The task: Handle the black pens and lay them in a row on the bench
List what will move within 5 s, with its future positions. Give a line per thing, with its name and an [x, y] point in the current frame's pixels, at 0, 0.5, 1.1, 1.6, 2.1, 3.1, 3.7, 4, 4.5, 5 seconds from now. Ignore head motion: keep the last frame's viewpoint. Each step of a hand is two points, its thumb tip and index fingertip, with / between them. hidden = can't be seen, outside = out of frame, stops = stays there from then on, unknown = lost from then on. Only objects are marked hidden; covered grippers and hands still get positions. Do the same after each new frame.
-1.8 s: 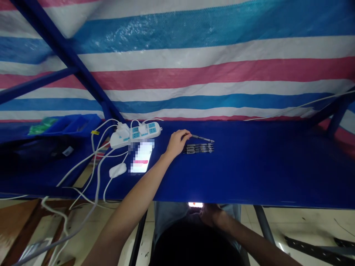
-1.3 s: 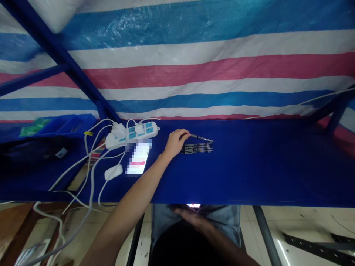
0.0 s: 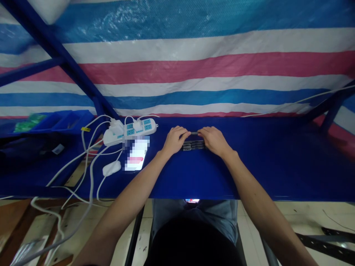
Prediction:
left hand: [191, 132]/[188, 138] [189, 130]/[189, 135] [191, 132]/[191, 131] [190, 131]/[188, 138] [186, 128]/[186, 133] [192, 134]/[192, 131] [192, 135]/[193, 129] [191, 134]/[193, 133] [186, 129]/[187, 129] [186, 130]/[187, 130]
right hand: [200, 135]/[197, 135] [198, 135]/[196, 134] [199, 134]/[195, 132] [199, 134]/[195, 132] [203, 132]/[200, 131] [198, 134]/[196, 134] [199, 133]/[197, 134] [199, 133]/[197, 136] [217, 115]/[204, 125] [213, 117]/[207, 127]

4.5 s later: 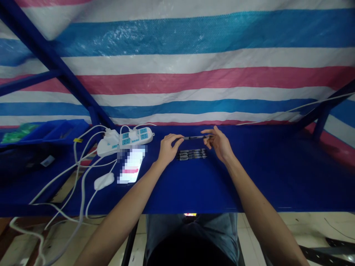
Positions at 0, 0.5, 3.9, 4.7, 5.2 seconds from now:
black pen: [195, 137] [195, 138] [193, 151] stops
left hand: [183, 138]/[185, 138] [183, 139]/[184, 139] [191, 159]/[192, 145] [191, 165]/[194, 146] [192, 159]/[193, 145]

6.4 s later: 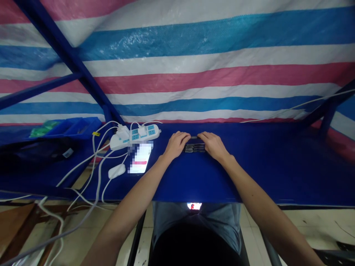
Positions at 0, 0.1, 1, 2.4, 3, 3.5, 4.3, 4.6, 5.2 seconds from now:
left hand: [190, 136]/[190, 139] [190, 137]/[190, 137] [189, 136]/[189, 139] [188, 135]/[187, 142] [184, 131]/[185, 134] [192, 139]/[192, 139] stops
right hand: [206, 140]/[197, 136] [206, 140]/[196, 135] [201, 138]/[198, 137] [201, 139]/[197, 138] [207, 134]/[204, 133] [200, 139]/[197, 139] stops

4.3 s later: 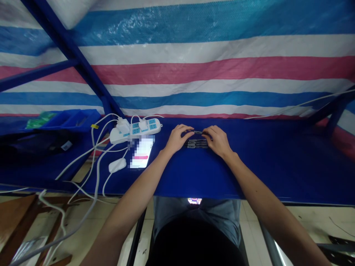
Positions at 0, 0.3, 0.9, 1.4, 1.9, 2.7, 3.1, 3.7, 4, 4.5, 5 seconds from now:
black pen: [199, 132] [199, 132] [198, 134] [200, 131] [203, 130] [200, 130] [199, 138] stops
black pen: [199, 147] [199, 147] [199, 147] [199, 147] [199, 147] [199, 147] [199, 147] [199, 147] [199, 147] [201, 142] [200, 135]
left hand: [193, 133]/[194, 131] [192, 132]/[193, 133] [193, 133]/[193, 135] [191, 130]/[191, 131] [191, 131]/[191, 131] [188, 130]/[191, 129] [191, 133]/[191, 137] [200, 151]/[202, 141] [200, 153]/[202, 140] [199, 141]/[199, 135] [193, 134]/[194, 135]
right hand: [204, 134]/[202, 134] [204, 134]/[201, 134] [202, 135]/[201, 136] [208, 128]/[208, 128] [219, 121]/[214, 129] [210, 131]/[210, 130] [205, 135]/[207, 138] [201, 151]/[203, 144] [201, 153]/[204, 149] [202, 146]/[203, 145] [207, 136]/[202, 138]

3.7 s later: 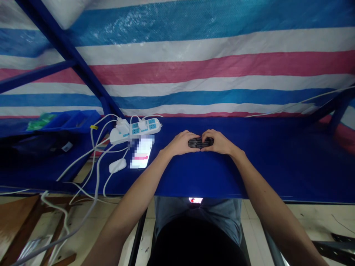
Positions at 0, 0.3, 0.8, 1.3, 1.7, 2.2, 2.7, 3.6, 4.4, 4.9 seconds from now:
black pen: [200, 146] [200, 146] [201, 141] [200, 134] [199, 133] stops
left hand: [200, 150]/[202, 140] [200, 152]/[202, 139] [198, 140]/[199, 134] [193, 133]/[194, 135] [192, 131]/[191, 138] [191, 130]/[190, 136] [191, 131]/[191, 132] [190, 129]/[191, 134] [191, 129]/[190, 136] [194, 132]/[192, 131]
right hand: [201, 151]/[203, 144] [201, 152]/[204, 148] [203, 145]/[203, 144] [207, 135]/[202, 137] [206, 134]/[200, 135] stops

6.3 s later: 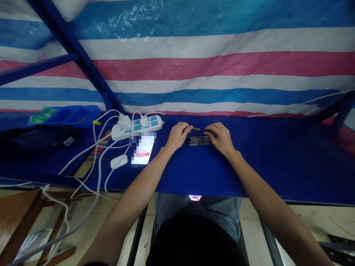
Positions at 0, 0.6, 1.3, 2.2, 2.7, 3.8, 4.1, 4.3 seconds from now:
left hand: [192, 126]/[190, 133] [197, 133]/[197, 128] [194, 129]/[194, 130] [195, 130]/[195, 131] [192, 126]/[192, 126] [191, 128]/[192, 127] [193, 128]/[193, 132] [196, 132]/[197, 132]
right hand: [206, 131]/[204, 131] [204, 133]/[203, 133] [204, 132]/[203, 132] [204, 132]/[204, 133] [228, 115]/[212, 125] [213, 128]/[210, 128] [208, 130]/[208, 133] [203, 137]/[206, 137]

